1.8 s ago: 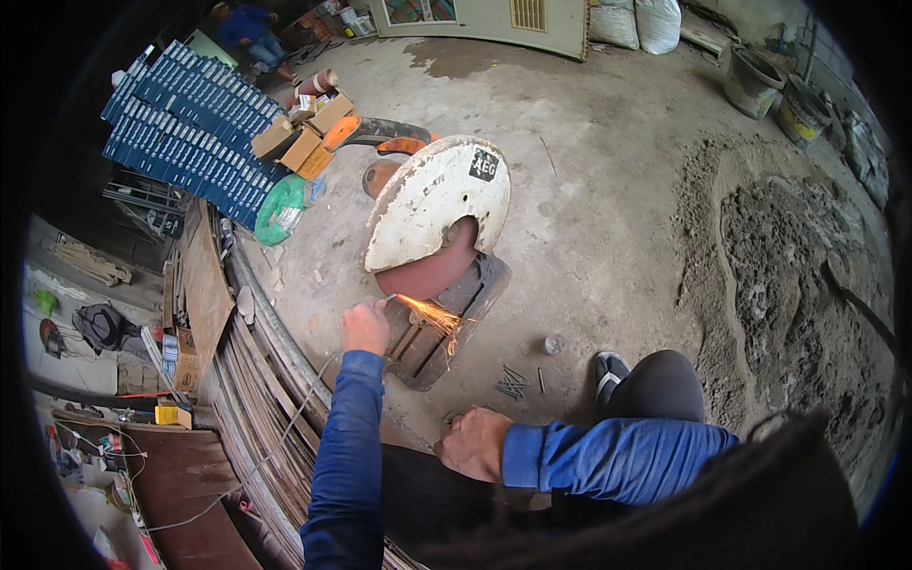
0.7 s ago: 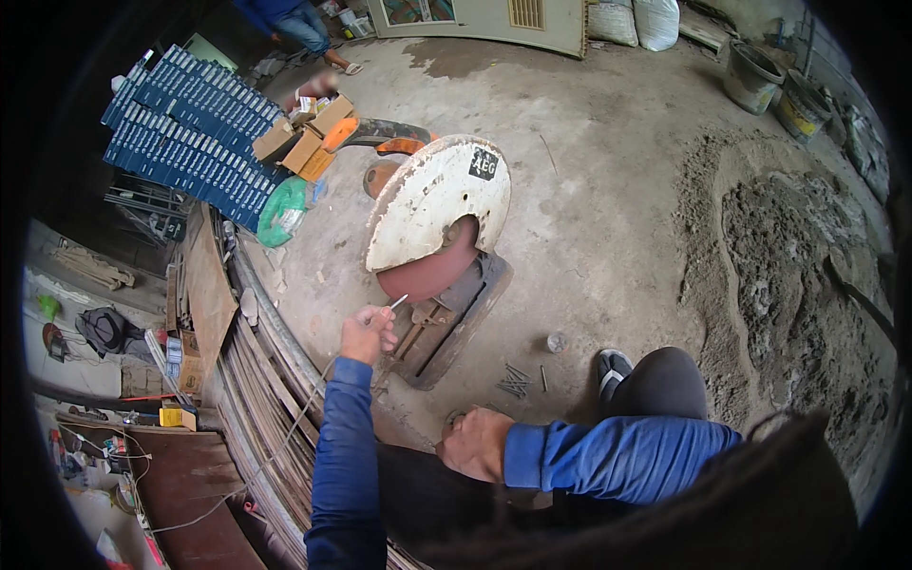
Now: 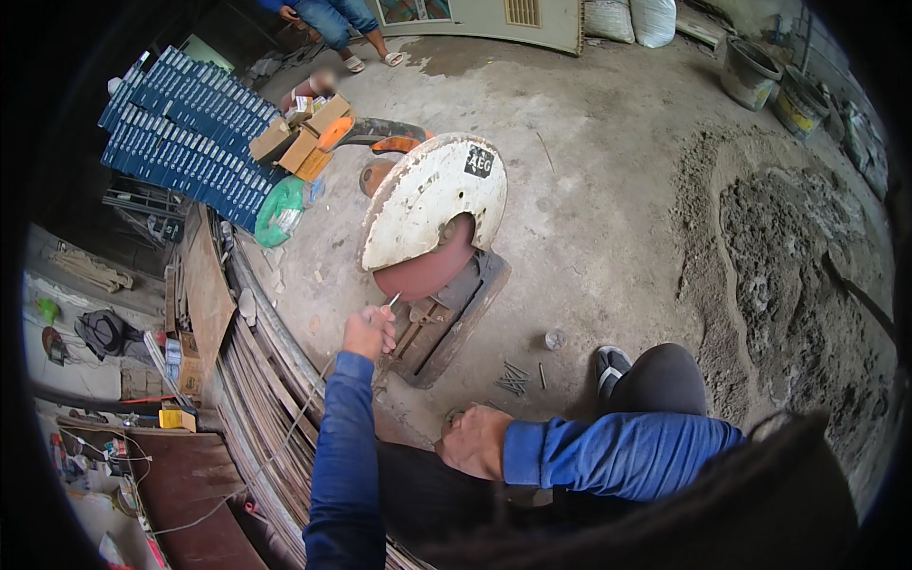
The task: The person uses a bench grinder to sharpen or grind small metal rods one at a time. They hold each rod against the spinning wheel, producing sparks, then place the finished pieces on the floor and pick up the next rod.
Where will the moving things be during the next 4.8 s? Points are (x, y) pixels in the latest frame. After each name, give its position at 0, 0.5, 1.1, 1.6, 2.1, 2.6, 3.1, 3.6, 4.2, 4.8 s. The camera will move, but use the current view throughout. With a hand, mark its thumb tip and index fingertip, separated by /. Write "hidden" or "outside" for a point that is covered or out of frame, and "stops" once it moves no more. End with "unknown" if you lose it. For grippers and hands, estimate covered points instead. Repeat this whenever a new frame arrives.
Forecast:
left hand: (386, 307)/(391, 320) (385, 301)/(383, 314) (383, 298)/(375, 307) (382, 297)/(374, 308) (383, 305)/(383, 316) (381, 308)/(382, 313) (379, 306)/(377, 311) (379, 302)/(372, 306) (390, 309)/(383, 314) (549, 345)/(544, 342)

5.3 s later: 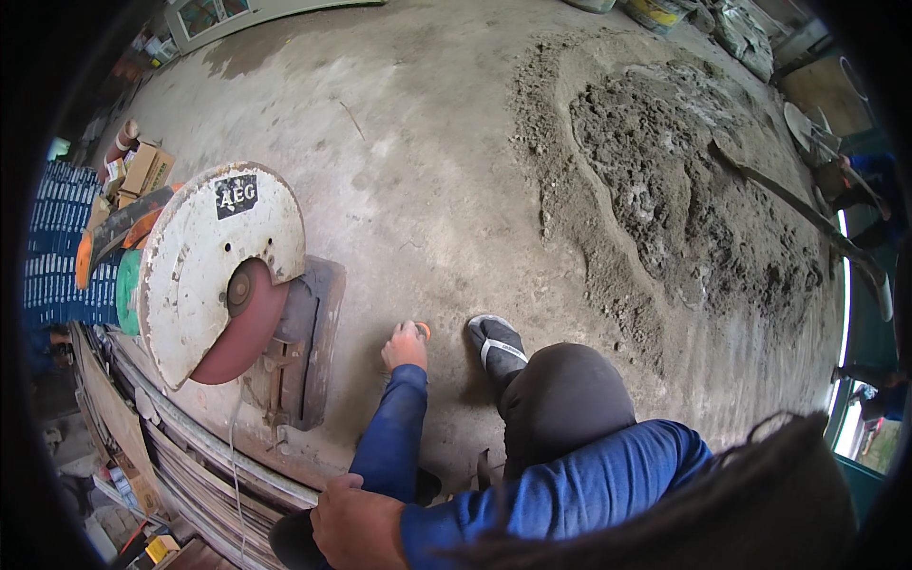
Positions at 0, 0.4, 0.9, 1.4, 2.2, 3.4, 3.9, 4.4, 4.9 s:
small metal rod: hidden hidden hidden hidden (279, 397) (227, 381) stops
left hand: (418, 334)/(411, 333) (415, 333)/(410, 333) (415, 329)/(402, 334) (381, 344)/(374, 347) (273, 414)/(292, 412) (224, 394)/(226, 397) (223, 390)/(224, 397) stops
right hand: (345, 534)/(348, 531) (343, 529)/(345, 525) (327, 484)/(327, 481) (311, 490)/(309, 487) (367, 519)/(368, 511) (368, 505)/(369, 494) (370, 504)/(370, 493) (366, 508)/(367, 501) (365, 510)/(365, 501)

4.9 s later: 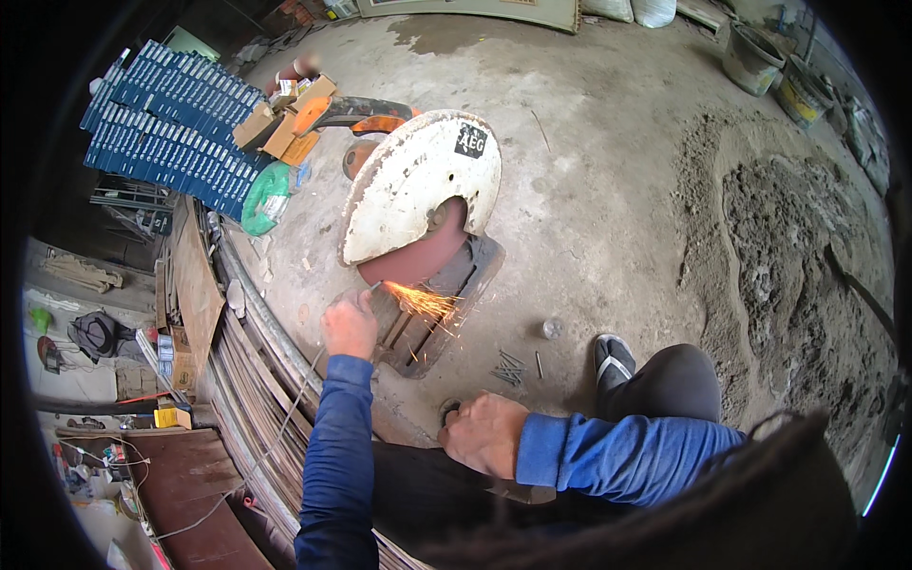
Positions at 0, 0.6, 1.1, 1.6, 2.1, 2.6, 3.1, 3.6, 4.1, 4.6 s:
left hand: (365, 294)/(359, 301) (363, 294)/(358, 296) (368, 309)/(370, 308) (368, 306)/(370, 311) (366, 298)/(363, 303) (364, 296)/(360, 298) (363, 294)/(358, 298) (363, 294)/(357, 299) (367, 304)/(373, 314) (368, 295)/(362, 302)

